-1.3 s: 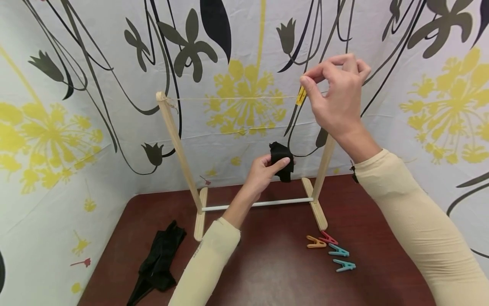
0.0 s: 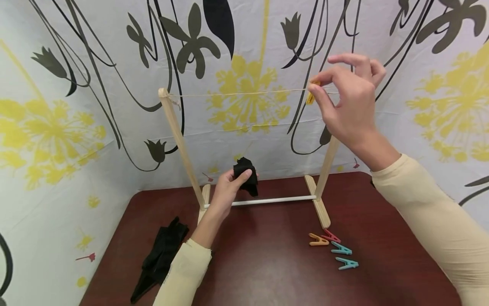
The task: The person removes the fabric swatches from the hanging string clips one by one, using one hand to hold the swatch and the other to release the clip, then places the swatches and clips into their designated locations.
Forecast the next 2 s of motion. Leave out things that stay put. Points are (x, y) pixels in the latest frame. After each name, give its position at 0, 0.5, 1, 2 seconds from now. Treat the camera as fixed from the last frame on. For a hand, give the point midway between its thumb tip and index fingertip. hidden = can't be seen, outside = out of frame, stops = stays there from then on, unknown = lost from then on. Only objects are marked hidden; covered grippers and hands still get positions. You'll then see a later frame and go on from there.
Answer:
black fabric swatch: (246, 175) (228, 177) (210, 182) (176, 216)
yellow clothespin: (312, 95) (317, 133) (311, 163) (319, 208)
left hand: (257, 173) (240, 175) (220, 177) (186, 212)
right hand: (315, 82) (317, 129) (309, 163) (317, 211)

